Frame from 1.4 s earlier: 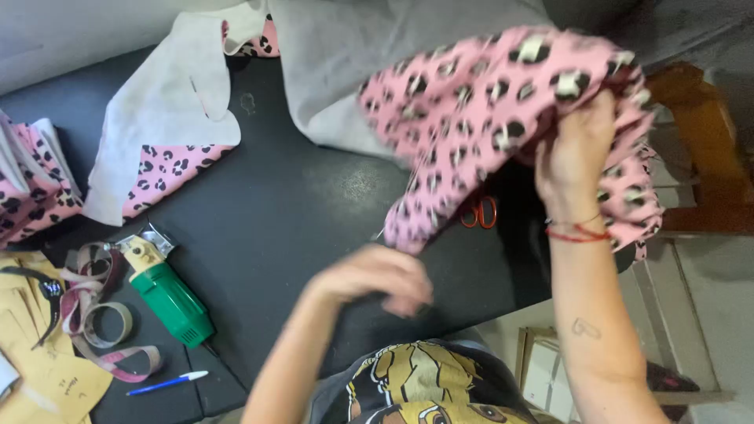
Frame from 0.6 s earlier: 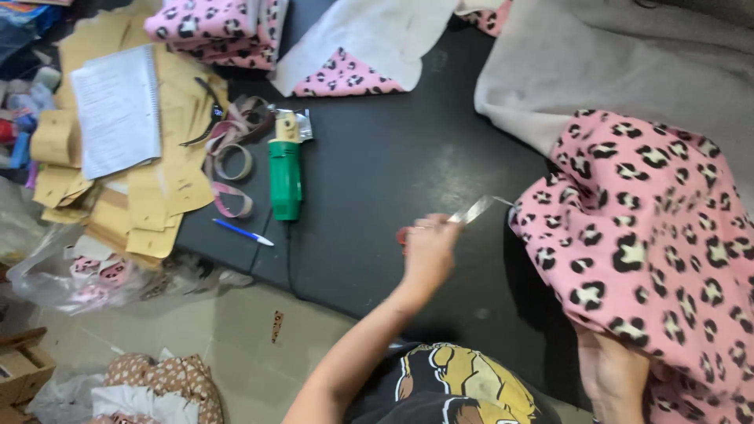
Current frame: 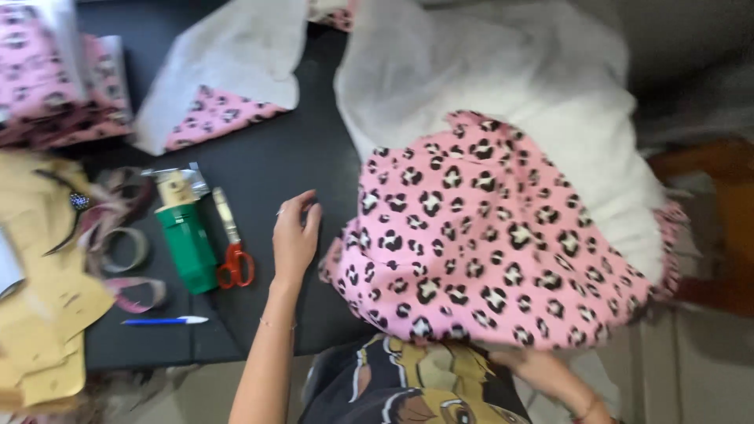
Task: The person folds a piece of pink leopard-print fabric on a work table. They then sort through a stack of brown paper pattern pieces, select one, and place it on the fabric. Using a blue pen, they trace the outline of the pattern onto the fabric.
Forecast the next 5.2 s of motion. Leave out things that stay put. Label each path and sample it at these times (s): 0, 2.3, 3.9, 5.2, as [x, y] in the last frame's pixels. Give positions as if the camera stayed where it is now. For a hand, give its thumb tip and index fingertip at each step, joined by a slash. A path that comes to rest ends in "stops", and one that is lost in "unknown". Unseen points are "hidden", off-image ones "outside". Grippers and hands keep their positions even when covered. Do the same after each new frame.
pink leopard-print fabric with white backing: [489, 188] [455, 199] [461, 159] [456, 128]
left hand: [313, 209]/[314, 195] [300, 234]/[289, 211] [258, 172]/[233, 160] [153, 150]/[158, 149]
right hand: [493, 354]/[499, 335] [642, 287]/[656, 284] [727, 153]/[714, 175] unknown

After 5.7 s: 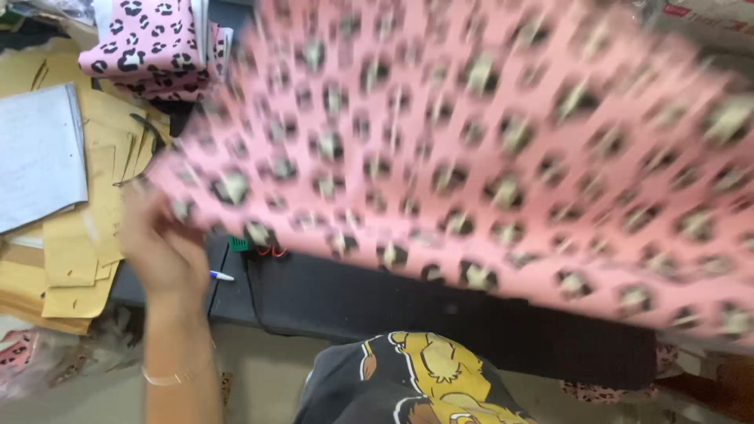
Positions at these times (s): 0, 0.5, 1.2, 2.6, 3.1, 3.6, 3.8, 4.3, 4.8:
pink leopard-print fabric with white backing: [459, 153] [489, 232] [493, 234] [494, 239] [489, 229] [497, 217] [484, 220] [498, 236] [481, 232]
left hand: [161, 189]/[158, 174] [283, 299]/[277, 308] [385, 251]/[385, 239] [345, 158]/[338, 149] [300, 195]/[297, 192] [328, 148]/[319, 144] [327, 205]/[307, 183] [318, 288]/[292, 286] [273, 290]/[274, 283]

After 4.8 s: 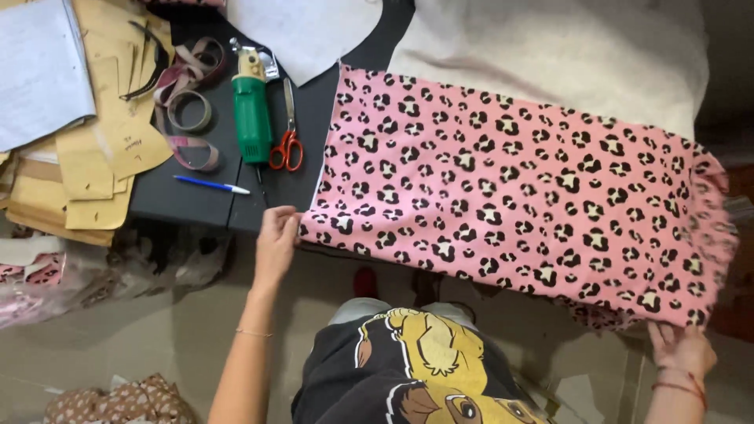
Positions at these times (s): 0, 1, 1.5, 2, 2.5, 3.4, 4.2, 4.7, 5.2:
pink leopard-print fabric with white backing: [518, 159] [516, 175] [515, 167] [514, 153] [501, 179] [487, 172] stops
blue pen: [212, 185] [212, 185] [212, 185] [212, 185] [212, 185] [212, 185] [212, 185] [212, 185] [179, 199]
left hand: [293, 218]/[294, 212] [306, 261]/[315, 256] [313, 256]/[315, 251] [340, 90]/[334, 96] [356, 104]/[343, 87] [461, 144]/[459, 112] [466, 196]/[453, 163] [301, 197]/[298, 164] [113, 207]/[119, 190]
right hand: [684, 313]/[685, 316] [736, 326]/[736, 321] [738, 339]/[738, 326] outside [681, 162]/[683, 158] [456, 173]/[469, 138] [519, 201]/[535, 168] [444, 204]/[438, 192] [186, 218]/[177, 196]

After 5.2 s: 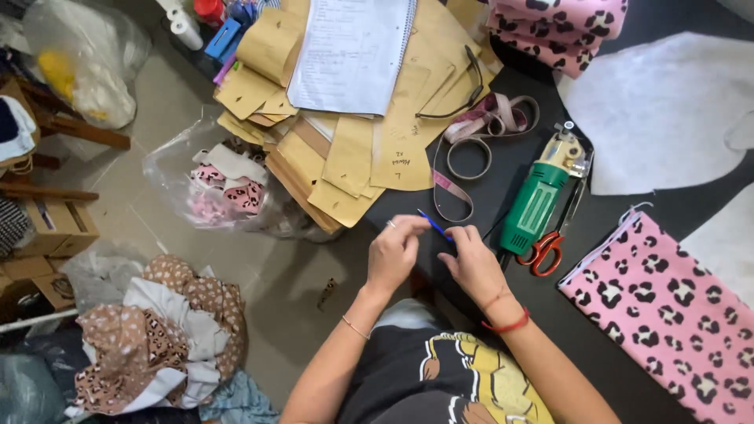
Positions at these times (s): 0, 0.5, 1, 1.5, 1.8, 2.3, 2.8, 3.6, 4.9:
blue pen: [436, 227] [467, 262] [478, 261] [483, 271] [488, 294] [464, 231] [399, 180] [390, 174] hidden
spiral notebook: [351, 53] [351, 53] [342, 41] [344, 30] [350, 82] outside outside outside outside
short brown paper sleeve pattern: [402, 147] [402, 147] [402, 147] [402, 147] [402, 147] [402, 147] [402, 147] [402, 147] [425, 122]
long brown paper sleeve pattern: [349, 155] [349, 155] [349, 155] [349, 155] [349, 155] [349, 155] [349, 155] [349, 155] [411, 128]
left hand: [411, 233]/[431, 228] [338, 182]/[332, 164] [329, 102]/[326, 105] [335, 80]/[317, 77] [334, 143]/[328, 135] [213, 24]/[199, 16] outside outside [350, 145]/[372, 109]
right hand: [441, 256]/[446, 234] [466, 264]/[469, 253] [476, 260]/[477, 252] [481, 269]/[482, 263] [485, 291]/[488, 284] [459, 227]/[464, 218] [390, 171]/[397, 164] [383, 164]/[389, 161] [401, 131]/[406, 134]

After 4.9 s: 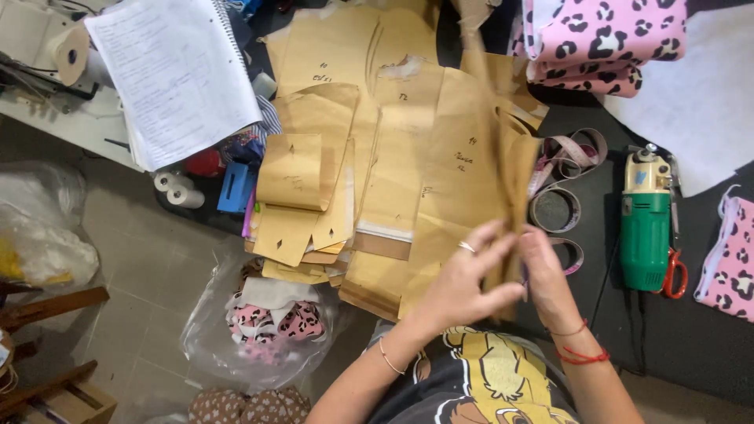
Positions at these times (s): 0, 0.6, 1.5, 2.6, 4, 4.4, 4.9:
blue pen: hidden [555, 239] hidden [500, 214] hidden [519, 284] [554, 268]
short brown paper sleeve pattern: [518, 200] hidden hidden hidden [467, 225] [467, 225] hidden
long brown paper sleeve pattern: [509, 212] [522, 192] hidden hidden [462, 278] [462, 278] hidden
large brown paper sleeve pattern: [454, 188] [459, 165] [554, 201] [507, 168] [455, 231] stops
brown paper bodice pattern with dark hem strip: [395, 171] [395, 171] [395, 171] [370, 151] [570, 177] [505, 196] [488, 187]
large brown paper bodice pattern marked 12 DEL: [368, 289] [368, 289] [368, 289] [368, 289] [368, 289] [409, 231] [385, 198]
left hand: [521, 292]/[517, 238] [434, 249]/[425, 208] [480, 266]/[477, 217] [362, 229]/[363, 182] [410, 236]/[376, 206] [405, 221]/[388, 207] [328, 200]/[323, 192]
right hand: [527, 234]/[515, 225] [538, 237]/[548, 219] [560, 239]/[568, 229] [476, 221]/[499, 197] [597, 254]/[610, 242] [516, 310]/[505, 273] [542, 272]/[542, 273]

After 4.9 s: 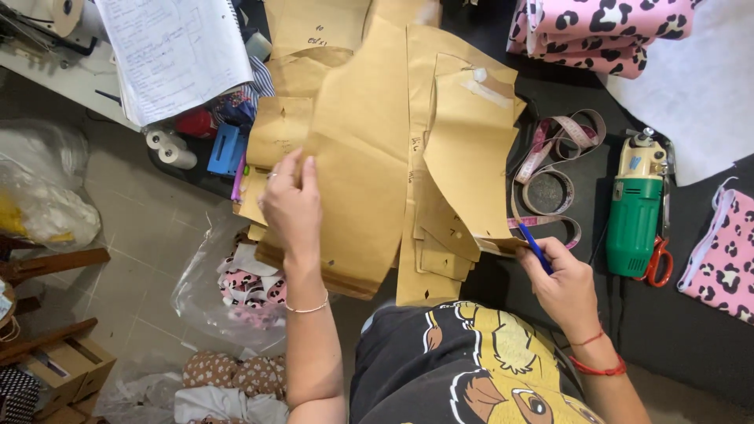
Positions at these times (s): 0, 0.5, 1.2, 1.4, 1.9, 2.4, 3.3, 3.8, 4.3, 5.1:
blue pen: [534, 247] [512, 243] hidden hidden hidden [519, 185] [499, 180] [463, 187] [447, 190] outside
brown paper bodice pattern with dark hem strip: [471, 159] [469, 170] [498, 124] stops
large brown paper bodice pattern marked 12 DEL: [359, 159] [404, 127] [533, 190] [514, 191] [461, 182] [448, 173] [418, 155] [467, 151] stops
brown paper bodice pattern marked 8 ESP: hidden hidden [379, 153] [379, 153] [309, 106] [323, 113] [348, 126] [410, 151] [412, 148] [669, 212]
left hand: [310, 165]/[306, 156] [428, 221]/[425, 198] [506, 308]/[510, 253] [443, 248]/[430, 202] [310, 209]/[309, 169] [277, 205]/[280, 162] [324, 194]/[326, 184] [448, 284]/[441, 237] [388, 229]/[388, 220] [366, 193]/[375, 189]
right hand: [521, 251]/[522, 252] [500, 254]/[489, 238] [558, 239]/[557, 225] [554, 242]/[556, 219] [510, 210]/[512, 191] [493, 198]/[500, 182] [479, 195]/[497, 164] [456, 197]/[448, 197] [445, 197]/[443, 201] outside

